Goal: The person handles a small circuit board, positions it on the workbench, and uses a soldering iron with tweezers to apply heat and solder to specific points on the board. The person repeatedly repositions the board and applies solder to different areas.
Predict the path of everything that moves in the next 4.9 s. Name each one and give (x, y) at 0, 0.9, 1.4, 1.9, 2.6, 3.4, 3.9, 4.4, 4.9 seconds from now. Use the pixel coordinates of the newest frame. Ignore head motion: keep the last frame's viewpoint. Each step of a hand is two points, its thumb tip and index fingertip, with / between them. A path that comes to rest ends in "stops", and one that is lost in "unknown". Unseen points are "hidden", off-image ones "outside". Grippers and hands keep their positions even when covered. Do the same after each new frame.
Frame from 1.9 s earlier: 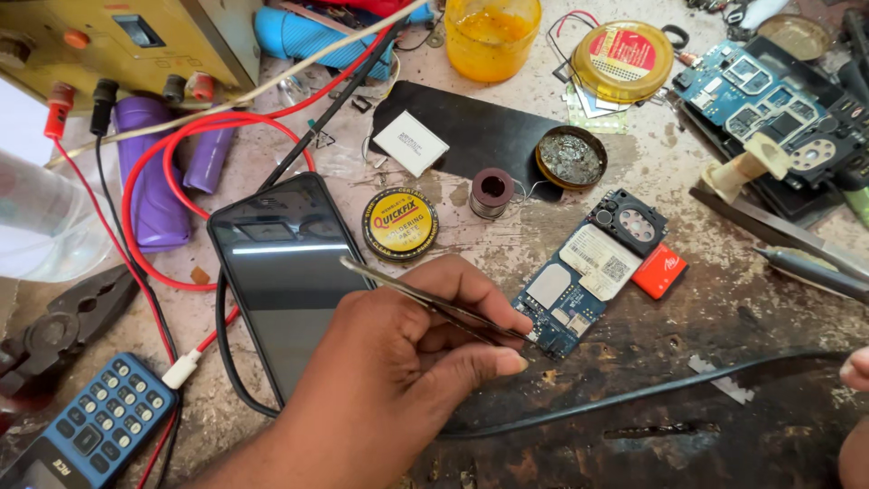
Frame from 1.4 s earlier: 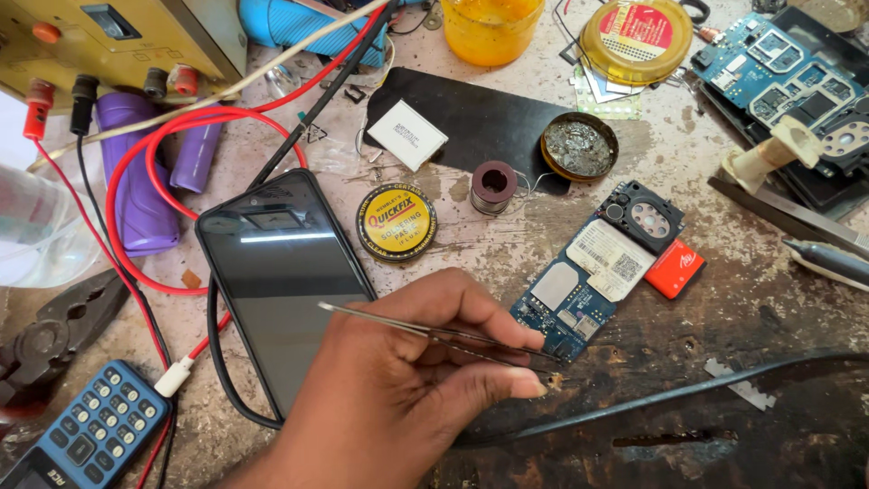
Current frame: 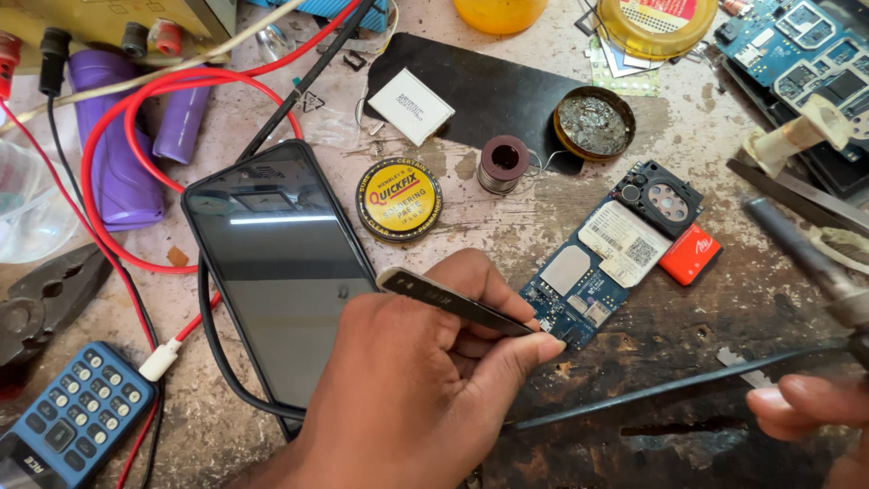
metal tweezers: (462, 304) (471, 312) (471, 313) (473, 327) (474, 326) (474, 332) (461, 332) (458, 338) (449, 362)
soldering iron: (828, 278) (791, 375) (758, 373) (734, 375) (732, 368) (729, 369) (774, 372) (778, 381) outside
left hand: (545, 346)/(516, 332) (546, 336)/(512, 320) (548, 334)/(511, 322) (550, 343)/(515, 330) (552, 337)/(520, 327) (554, 344)/(523, 335) (557, 348)/(525, 329) (562, 353)/(530, 336) (555, 402)/(522, 384)
right hand: (788, 404)/(772, 414) (776, 350)/(777, 348) (754, 356)/(754, 345) (741, 382)/(750, 370) (757, 383)/(779, 371) (755, 388)/(780, 375) (795, 369)/(801, 358) (825, 371)/(811, 359) outside

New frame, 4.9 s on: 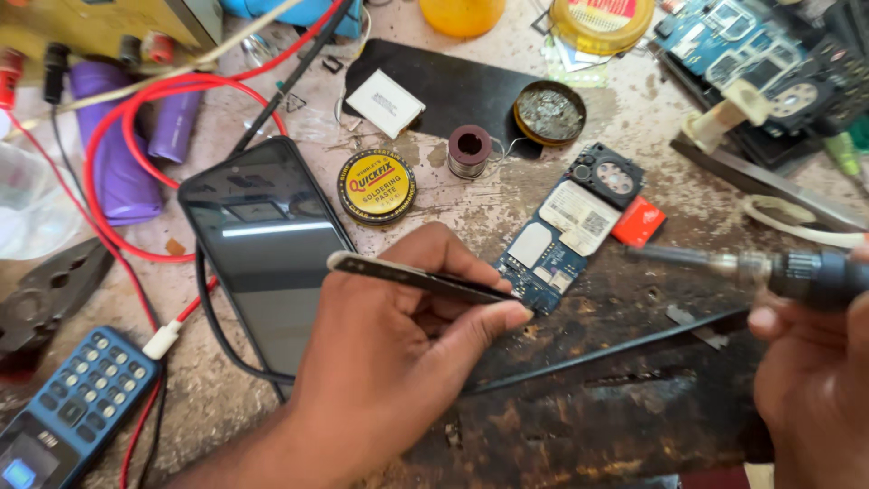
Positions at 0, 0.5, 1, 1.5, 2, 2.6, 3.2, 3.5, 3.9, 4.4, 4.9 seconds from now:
metal tweezers: (424, 280) (357, 387) (424, 413) (357, 394) (373, 373) (392, 376) (410, 382) (406, 385) (409, 372) stops
soldering iron: (798, 273) (528, 237) (520, 212) (593, 234) (736, 98) (712, 133) (777, 247) (791, 243) (797, 242) (780, 266) (695, 271)
small blue phone circuit board with white label and speaker: (568, 228) (523, 265) (514, 262) (549, 286) (563, 291) stops
left hand: (513, 309)/(486, 296) (483, 416)/(447, 374) (491, 458)/(457, 411) (453, 423)/(438, 388) (457, 394)/(440, 358) (459, 382)/(441, 355) (468, 375)/(446, 353) (468, 374)/(443, 354) (471, 364)/(444, 350) stops
right hand: outside/(846, 282) (578, 333)/(520, 291) (559, 329)/(501, 244) (575, 327)/(545, 234) (675, 100)/(685, 96) (730, 132)/(748, 116) (839, 288)/(788, 284) (858, 303)/(790, 289) (858, 296)/(798, 281) (824, 295)/(785, 291) (748, 251)/(740, 260)

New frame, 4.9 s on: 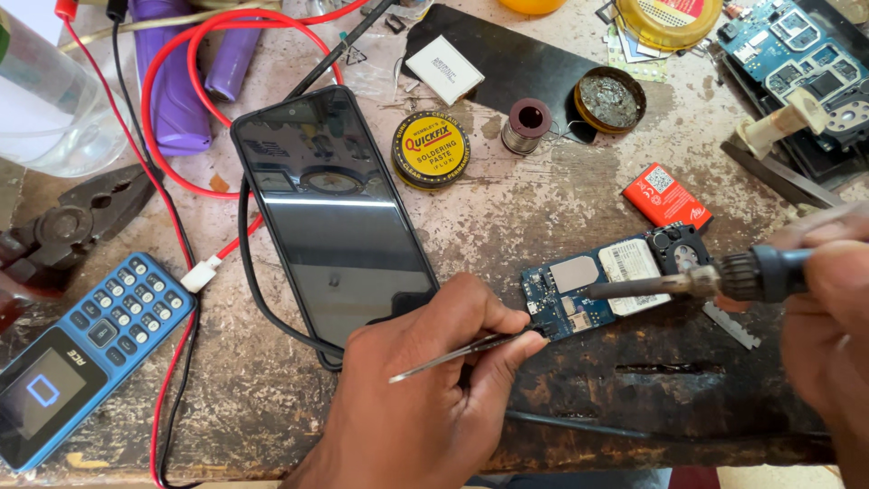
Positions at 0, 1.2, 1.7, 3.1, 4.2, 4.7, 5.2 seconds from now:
soldering iron: (760, 274) (706, 283) stops
right hand: (829, 257)/(817, 266) (737, 262)/(755, 260) stops

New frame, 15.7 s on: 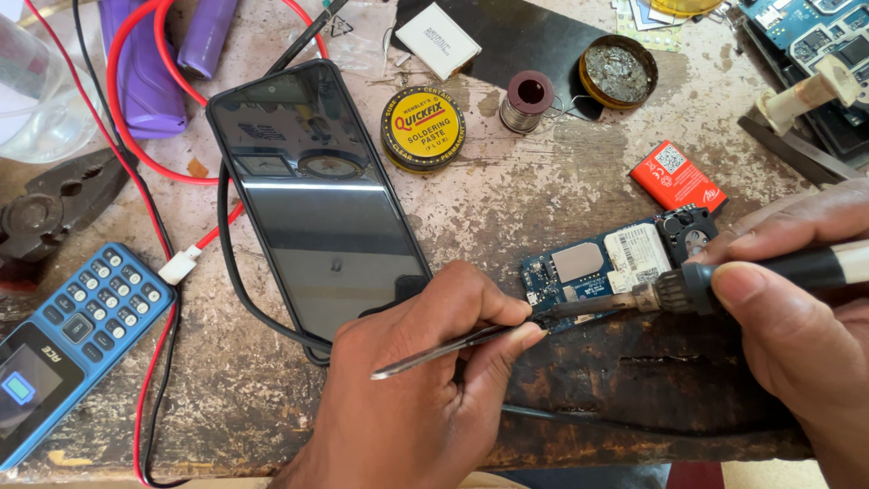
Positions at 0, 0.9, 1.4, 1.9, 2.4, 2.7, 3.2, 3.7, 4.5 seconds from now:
right hand: (735, 268)/(765, 267) (733, 269)/(769, 268) (733, 270)/(766, 266) (732, 270)/(763, 268) (732, 268)/(765, 266) (735, 261)/(765, 263) (760, 266)/(783, 263) (751, 257)/(780, 261) (743, 264)/(769, 263)

